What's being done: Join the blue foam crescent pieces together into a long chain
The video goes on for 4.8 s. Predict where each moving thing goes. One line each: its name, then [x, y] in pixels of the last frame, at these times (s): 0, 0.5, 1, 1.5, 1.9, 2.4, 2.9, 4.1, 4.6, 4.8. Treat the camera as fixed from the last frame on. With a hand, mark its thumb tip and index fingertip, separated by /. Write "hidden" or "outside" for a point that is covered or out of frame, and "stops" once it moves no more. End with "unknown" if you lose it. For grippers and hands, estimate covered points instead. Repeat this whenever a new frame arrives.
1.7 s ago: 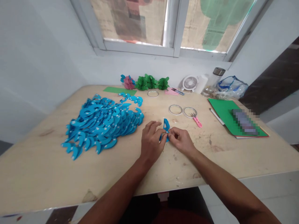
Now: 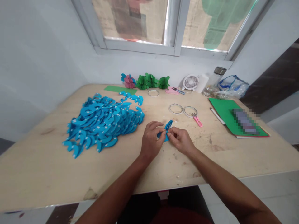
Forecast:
left hand: [164, 132]/[167, 132] [164, 131]/[167, 131] [164, 131]/[166, 131] [163, 131]/[164, 132] [164, 131]/[166, 131] [155, 126]/[159, 125] [165, 131]/[165, 123] [166, 131]/[166, 125] stops
right hand: [168, 135]/[169, 139] [168, 134]/[170, 138] [168, 135]/[169, 139] [168, 135]/[169, 138] [169, 132]/[170, 136] [169, 131]/[169, 135] [171, 131]/[171, 133] [173, 128]/[172, 133] [171, 129]/[171, 134] [170, 130]/[171, 134]

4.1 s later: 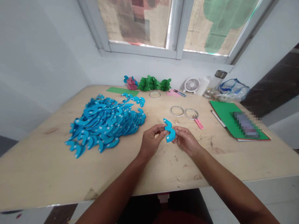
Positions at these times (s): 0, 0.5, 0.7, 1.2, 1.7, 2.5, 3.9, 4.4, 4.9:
left hand: [167, 132]/[167, 127] [167, 133]/[168, 129] [167, 133]/[168, 127] [160, 130]/[164, 131] [163, 130]/[166, 130] [167, 130]/[168, 135] [163, 130]/[163, 126] [170, 136]/[172, 130] [169, 135]/[171, 133]

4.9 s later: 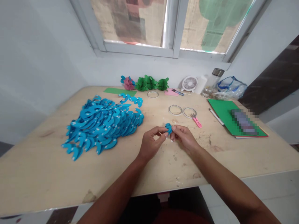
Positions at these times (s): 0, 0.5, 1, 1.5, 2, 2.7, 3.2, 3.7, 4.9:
left hand: [167, 135]/[169, 133] [163, 130]/[164, 130] [162, 129]/[163, 130] [165, 132]/[166, 132] [165, 132]/[166, 133] [163, 130]/[163, 128] [162, 131]/[164, 135] [165, 134]/[168, 131] [163, 134]/[169, 131]
right hand: [172, 127]/[172, 136] [169, 130]/[170, 136] [169, 130]/[170, 136] [171, 128]/[169, 137] [169, 130]/[171, 138] [169, 133]/[169, 137] stops

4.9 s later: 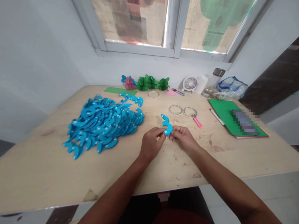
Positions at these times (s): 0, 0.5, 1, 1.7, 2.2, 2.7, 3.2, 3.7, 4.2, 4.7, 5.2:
left hand: [164, 134]/[169, 131] [165, 134]/[171, 132] [167, 134]/[171, 136] [166, 135]/[168, 140] [167, 134]/[172, 136] [164, 131]/[164, 135] [164, 134]/[166, 136] [166, 133]/[166, 137] [162, 130]/[162, 134] [168, 135]/[165, 127] [164, 130]/[161, 137]

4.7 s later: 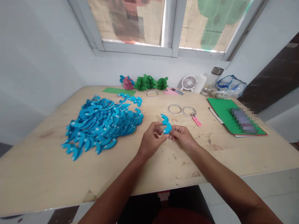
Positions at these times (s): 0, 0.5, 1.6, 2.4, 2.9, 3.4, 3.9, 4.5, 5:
left hand: [167, 135]/[164, 127] [162, 130]/[160, 137] [164, 134]/[164, 137] [159, 131]/[160, 134] [160, 131]/[162, 129] [165, 133]/[165, 133] [164, 132]/[165, 133] [165, 133]/[166, 128] [166, 134]/[167, 128]

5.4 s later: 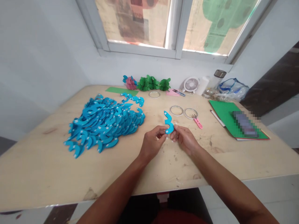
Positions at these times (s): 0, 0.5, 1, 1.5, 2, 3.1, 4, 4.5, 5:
joined blue foam crescent pieces: [169, 123] [170, 123] [169, 124] [169, 124] [169, 124] [165, 132] [164, 136] [165, 139] [167, 141]
left hand: [167, 136]/[169, 131] [168, 134]/[168, 130] [167, 134]/[167, 136] [167, 133]/[168, 135] [167, 134]/[167, 136] [165, 130]/[164, 131] [164, 129]/[162, 133] [165, 132]/[164, 135] [167, 135]/[168, 138]
right hand: [174, 125]/[173, 135] [170, 130]/[171, 134] [169, 131]/[170, 136] [169, 130]/[171, 136] [169, 131]/[170, 138] [165, 136]/[169, 144] [165, 138]/[167, 144] [172, 131]/[169, 130] [170, 133]/[165, 132]

